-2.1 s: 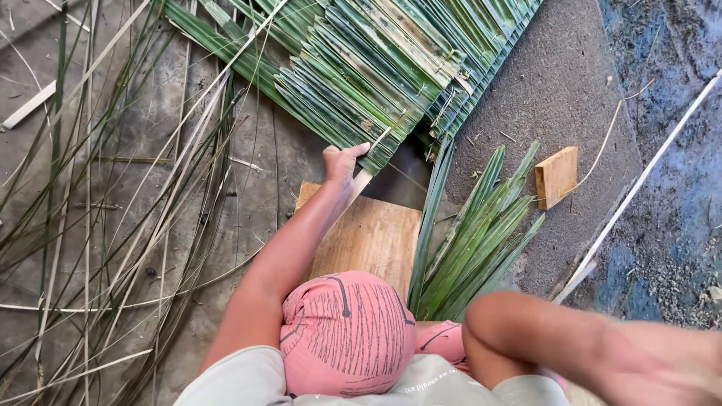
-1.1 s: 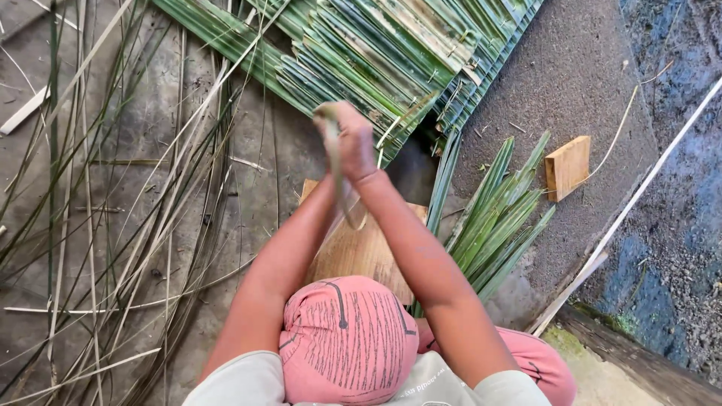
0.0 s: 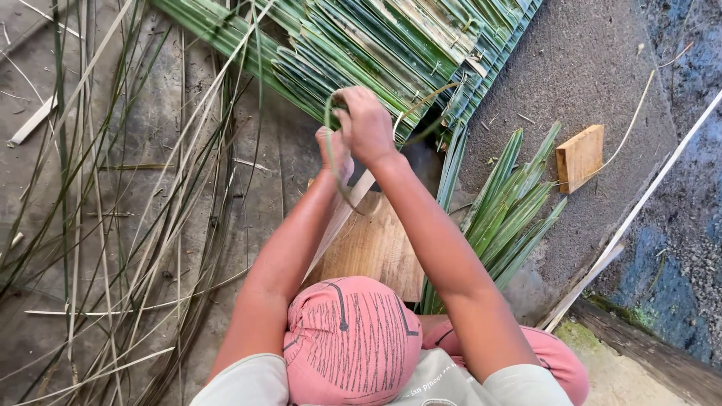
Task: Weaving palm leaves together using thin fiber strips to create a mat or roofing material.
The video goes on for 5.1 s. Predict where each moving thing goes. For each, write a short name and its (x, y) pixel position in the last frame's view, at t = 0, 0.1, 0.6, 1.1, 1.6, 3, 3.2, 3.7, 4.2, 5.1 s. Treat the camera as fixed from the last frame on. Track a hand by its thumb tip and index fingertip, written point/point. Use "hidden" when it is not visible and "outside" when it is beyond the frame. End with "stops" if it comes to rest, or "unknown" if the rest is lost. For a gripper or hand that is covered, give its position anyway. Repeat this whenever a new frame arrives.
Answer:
woven palm leaf panel on a bamboo slat: (367, 56) (368, 58) (384, 57) (394, 55) (409, 49) (418, 55) (435, 67) stops
thin fiber stitching strip: (336, 175) (368, 146) (370, 108) (328, 167) (303, 119) (363, 172) (328, 169) stops
long green palm leaf: (451, 175) (451, 175) (451, 175) (451, 175) (451, 175) (451, 175) (451, 175) (441, 181) (448, 177) (502, 251)
left hand: (352, 122)/(346, 129) (357, 126)/(351, 133) (386, 117)/(376, 124) (396, 102)/(381, 106) (396, 105)/(383, 112) (392, 102)/(382, 117) (372, 130)/(367, 125) (307, 171)/(307, 160) (345, 197)/(345, 182) (338, 212)/(336, 201)
right hand: (338, 111)/(338, 98) (357, 130)/(345, 108) (396, 138)/(397, 136) (379, 198)/(378, 181) (387, 158)/(390, 154) (410, 206)/(398, 197) (477, 195)/(476, 177) (430, 204)/(446, 208) (441, 213)/(444, 204) (522, 264)/(507, 247)

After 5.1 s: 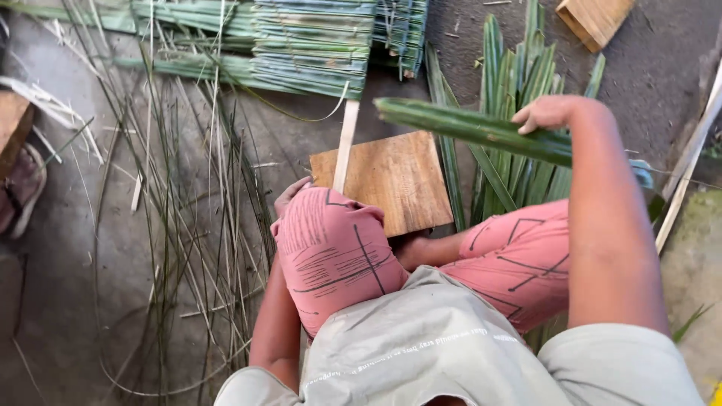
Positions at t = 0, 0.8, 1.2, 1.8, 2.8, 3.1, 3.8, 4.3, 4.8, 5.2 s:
woven palm leaf panel on a bamboo slat: (310, 43) (310, 43) (310, 43) (281, 68) (286, 70) stops
long green palm leaf: (508, 135) (369, 137) (362, 140) (360, 140) (360, 133) (367, 133) (366, 134) (367, 131) (352, 129) (349, 126)
left hand: (315, 181)/(315, 175) (296, 116)/(300, 125) (294, 113)/(293, 123) (316, 115)/(315, 126) (320, 114)/(313, 122) (320, 117)/(314, 124) (319, 111)/(314, 119) (320, 118)/(316, 125) (319, 113)/(314, 123) (319, 111)/(314, 121)
right hand: (525, 133)/(508, 128) (357, 129)/(352, 126) (346, 130)/(344, 128) (343, 132)/(345, 127) (355, 115)/(350, 109) (356, 137)/(360, 123) (353, 140)/(362, 122) (333, 127)/(354, 125) (334, 124)/(344, 127) (331, 120)/(335, 117)

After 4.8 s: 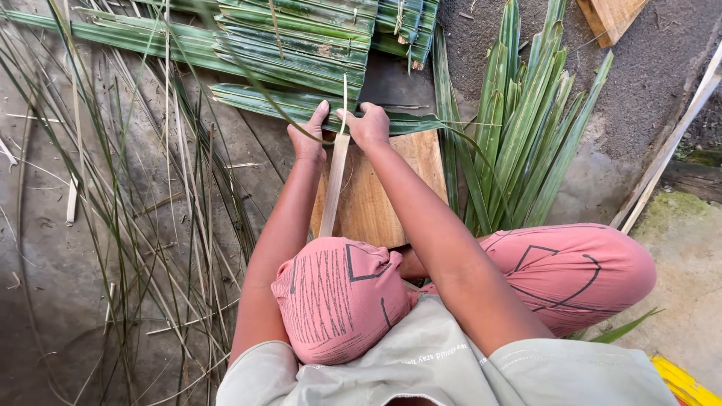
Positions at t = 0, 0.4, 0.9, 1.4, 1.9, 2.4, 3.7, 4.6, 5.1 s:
woven palm leaf panel on a bamboo slat: (293, 45) (299, 42) (300, 45) (312, 48) (307, 50) (309, 51) (311, 52) (317, 43) (316, 29)
long green palm leaf: (361, 118) (359, 118) (320, 114) (277, 102) (271, 111) (269, 110) (273, 110) (277, 106) (278, 99)
left hand: (325, 99)/(317, 108) (328, 99)/(319, 107) (257, 104)/(268, 96) (312, 98)/(321, 110) (328, 106)/(323, 114) (333, 104)/(326, 113) (332, 97)/(327, 108) (342, 93)/(337, 108) (337, 93)/(331, 101)
right hand: (342, 114)/(353, 116) (342, 112)/(346, 107) (348, 118)/(353, 109) (352, 110)/(357, 107) (349, 110)/(365, 104) (364, 105)/(368, 106) (369, 131)/(361, 140) (363, 106)/(363, 113) (362, 92)/(362, 104)

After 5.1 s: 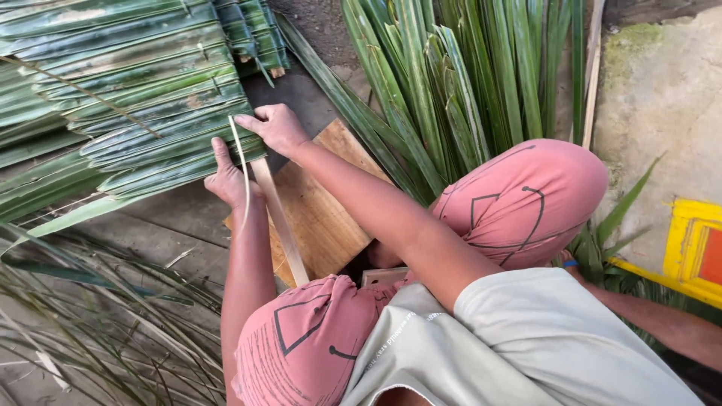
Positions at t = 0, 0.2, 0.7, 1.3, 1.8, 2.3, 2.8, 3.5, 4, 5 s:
woven palm leaf panel on a bamboo slat: (147, 90) (152, 94) (176, 101) (185, 104) (179, 103) (174, 111) (173, 117) stops
long green palm leaf: (158, 175) (160, 173) (175, 168) (187, 166) (170, 168) stops
long green palm leaf: hidden hidden hidden hidden hidden (422, 70) (426, 80) (418, 77) (426, 62) (296, 177)
left hand: (213, 136)/(216, 145) (212, 134)/(220, 142) (224, 129)/(229, 138) (149, 155)/(168, 166) (221, 129)/(216, 133) (198, 141)/(214, 142) (219, 202)/(224, 191) (236, 216)/(235, 203) (232, 221)/(230, 208) (220, 197)/(223, 189)
right hand: (238, 120)/(248, 129) (238, 124)/(245, 126) (246, 116)/(248, 113) (254, 120)/(258, 116) (279, 101)/(280, 100) (434, 98)/(430, 94) (421, 110)/(440, 102) (420, 79)/(427, 74) (434, 74)/(432, 73) (268, 181)/(283, 176)

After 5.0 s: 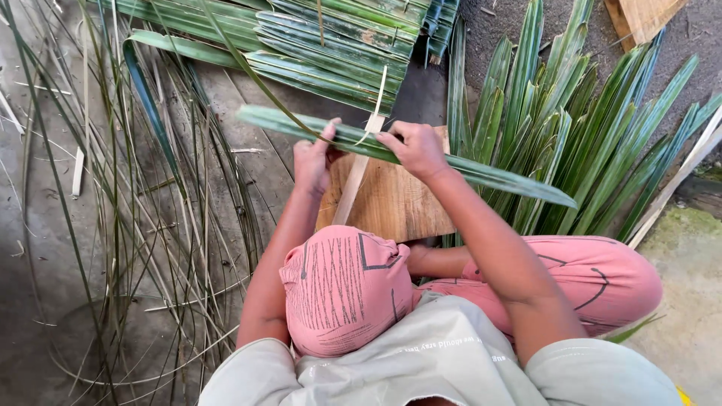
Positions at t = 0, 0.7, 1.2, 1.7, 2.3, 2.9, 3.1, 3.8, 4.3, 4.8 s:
long green palm leaf: (400, 152) (398, 138) (400, 137) (399, 137) (401, 139) (399, 137) (396, 133) (285, 108) stops
left hand: (332, 129)/(335, 124) (331, 106)/(327, 116) (346, 110)/(339, 117) (364, 119)/(356, 126) (362, 119)/(355, 122) (360, 117)/(354, 123) (360, 117)/(353, 124) (230, 93)/(225, 89) (358, 114)/(351, 122) (350, 117)/(346, 127)
right hand: (379, 141)/(391, 145) (388, 139)/(393, 130) (390, 139)/(392, 124) (396, 137)/(398, 129) (384, 142)/(396, 131) (370, 129)/(383, 126) (370, 122)/(377, 124) (372, 128)/(382, 126) (371, 124)/(381, 124) (380, 137)/(380, 134)

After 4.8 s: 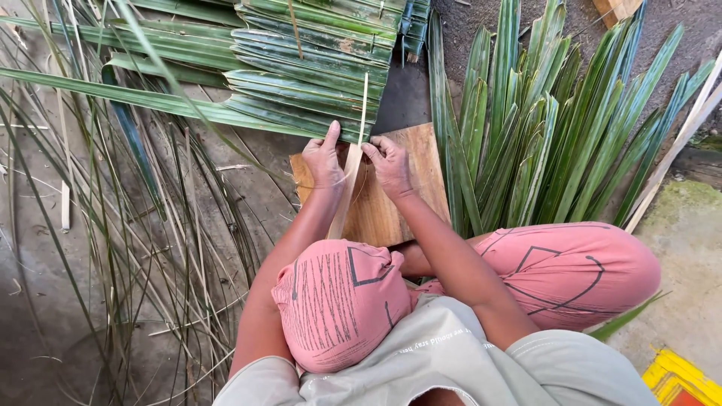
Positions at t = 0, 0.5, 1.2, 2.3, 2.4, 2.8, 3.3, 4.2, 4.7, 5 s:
thin fiber stitching strip: (316, 187) (316, 187) (316, 187) (316, 187) (316, 187) (316, 187) (316, 187) (316, 187) (384, 163) (379, 171)
long green palm leaf: (276, 86) (280, 85) (276, 87) (286, 89) (285, 92) (286, 98) (286, 106) (281, 112) (283, 111) (281, 105)
long green palm leaf: (265, 116) (273, 113) (269, 116) (275, 109) (275, 113) (281, 119) (284, 126) stops
left hand: (332, 124)/(329, 135) (337, 125)/(331, 130) (342, 122)/(331, 129) (344, 128)/(336, 126) (345, 132)/(338, 130) (347, 135)/(343, 134) (344, 119)/(339, 125) (346, 106)/(341, 118) (346, 111)/(345, 119) (344, 118)/(350, 124)
right hand: (365, 144)/(364, 141) (364, 139)/(366, 141) (368, 131)/(362, 134) (357, 112)/(363, 110) (359, 111)/(363, 111) (353, 116)/(364, 110) (383, 103)/(385, 98) (363, 116)/(373, 110) (356, 87)/(354, 83) (371, 124)/(380, 109)

